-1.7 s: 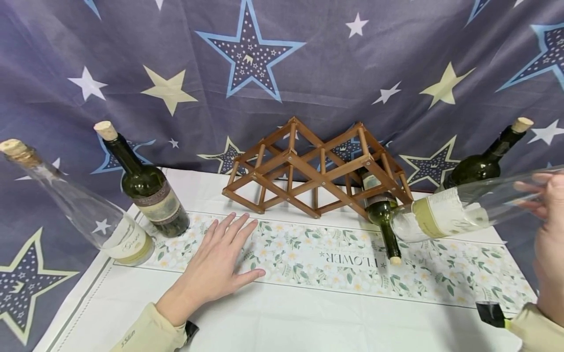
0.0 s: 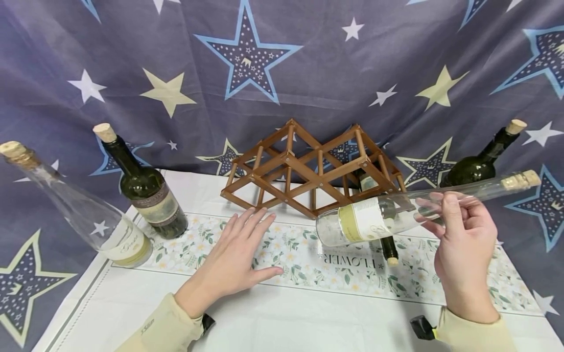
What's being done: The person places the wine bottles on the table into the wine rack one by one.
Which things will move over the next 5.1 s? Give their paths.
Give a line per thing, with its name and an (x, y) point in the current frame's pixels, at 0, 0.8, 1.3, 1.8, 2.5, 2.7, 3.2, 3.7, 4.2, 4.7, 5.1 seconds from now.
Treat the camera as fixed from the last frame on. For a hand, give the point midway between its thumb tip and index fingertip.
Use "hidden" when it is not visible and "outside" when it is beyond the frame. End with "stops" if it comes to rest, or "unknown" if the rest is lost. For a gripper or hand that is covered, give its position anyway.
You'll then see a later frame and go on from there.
clear glass wine bottle with white and gold label: (394, 215) (366, 221) (349, 227) (334, 235) (324, 238) (322, 239) (321, 240) (319, 239) (318, 239) (313, 236) (311, 236)
left hand: (272, 241) (287, 238) (295, 239) (297, 241) (297, 244) (296, 243) (294, 242) (292, 241) (290, 240) (287, 238) (283, 237)
right hand: (436, 195) (406, 204) (387, 210) (369, 217) (361, 221) (360, 222) (358, 223) (354, 222) (353, 223) (356, 235) (355, 243)

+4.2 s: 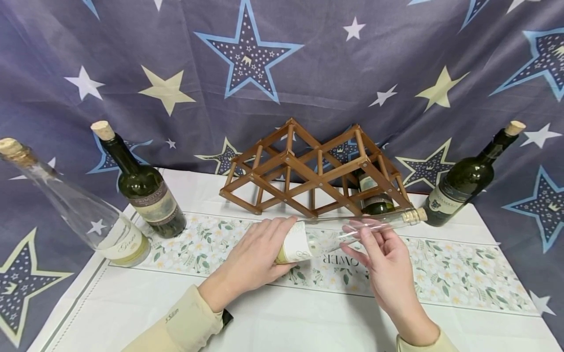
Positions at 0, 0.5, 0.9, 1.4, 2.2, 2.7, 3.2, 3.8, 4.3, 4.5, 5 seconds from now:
clear glass wine bottle with white and gold label: (317, 239) (313, 236) (310, 236) (309, 240) (310, 251) (312, 255) (312, 258) (316, 258) (321, 258) (323, 258) (331, 256)
left hand: (289, 240) (287, 238) (282, 237) (279, 240) (279, 248) (280, 252) (280, 254) (280, 254) (279, 253) (278, 251) (274, 247)
right hand: (353, 223) (355, 235) (355, 244) (348, 239) (339, 244) (340, 250) (342, 254) (347, 257) (351, 259) (353, 259) (362, 260)

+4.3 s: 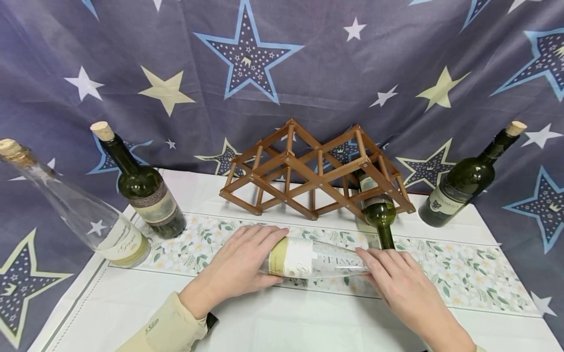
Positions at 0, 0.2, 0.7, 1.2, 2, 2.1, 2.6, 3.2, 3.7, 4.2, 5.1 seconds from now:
clear glass wine bottle with white and gold label: (321, 259) (323, 259) (331, 257) (342, 254) (359, 244) (362, 244) (374, 241) (385, 237) (392, 234) (398, 231) (402, 228)
left hand: (279, 254) (278, 252) (274, 248) (267, 245) (260, 246) (259, 246) (256, 246) (255, 247) (253, 248) stops
right hand: (351, 260) (353, 261) (363, 261) (374, 260) (391, 260) (394, 259) (406, 259) (417, 259) (424, 258) (427, 258) (429, 258)

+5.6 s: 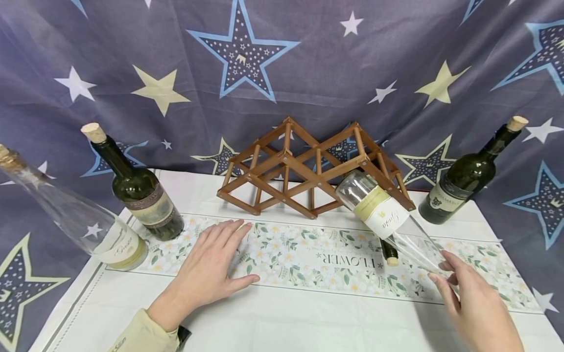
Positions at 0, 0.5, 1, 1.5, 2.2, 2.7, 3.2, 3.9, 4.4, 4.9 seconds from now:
clear glass wine bottle with white and gold label: (401, 226) (397, 226) (388, 226) (374, 220) (366, 212) (361, 203) (357, 196) (356, 191) (354, 187) (353, 184)
right hand: (428, 260) (422, 263) (409, 265) (390, 261) (376, 255) (367, 242) (360, 233) (356, 225) (353, 220) (352, 216)

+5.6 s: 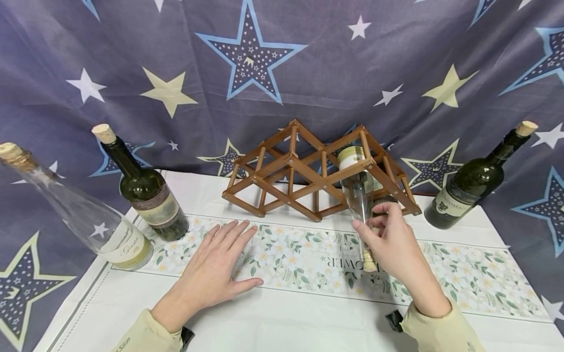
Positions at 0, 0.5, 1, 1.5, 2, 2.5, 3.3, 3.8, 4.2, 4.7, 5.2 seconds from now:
right hand: (356, 215) (354, 213) (354, 213) (355, 212) (369, 211) (389, 207) (408, 205) (424, 202) (434, 202) (447, 200) (454, 198)

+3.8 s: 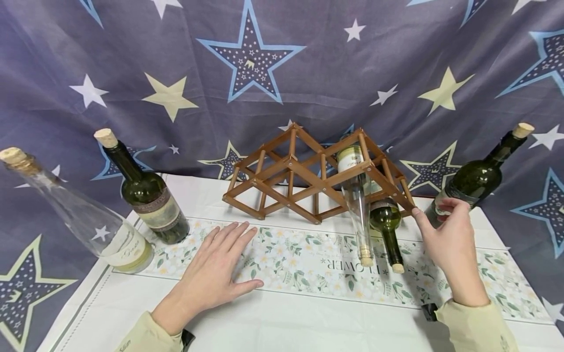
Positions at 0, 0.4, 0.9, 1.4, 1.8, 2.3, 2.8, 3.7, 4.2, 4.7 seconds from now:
right hand: (423, 203) (434, 203) (446, 201) (453, 199) (455, 197) (457, 193) (451, 195) (451, 198) (455, 196) (456, 190)

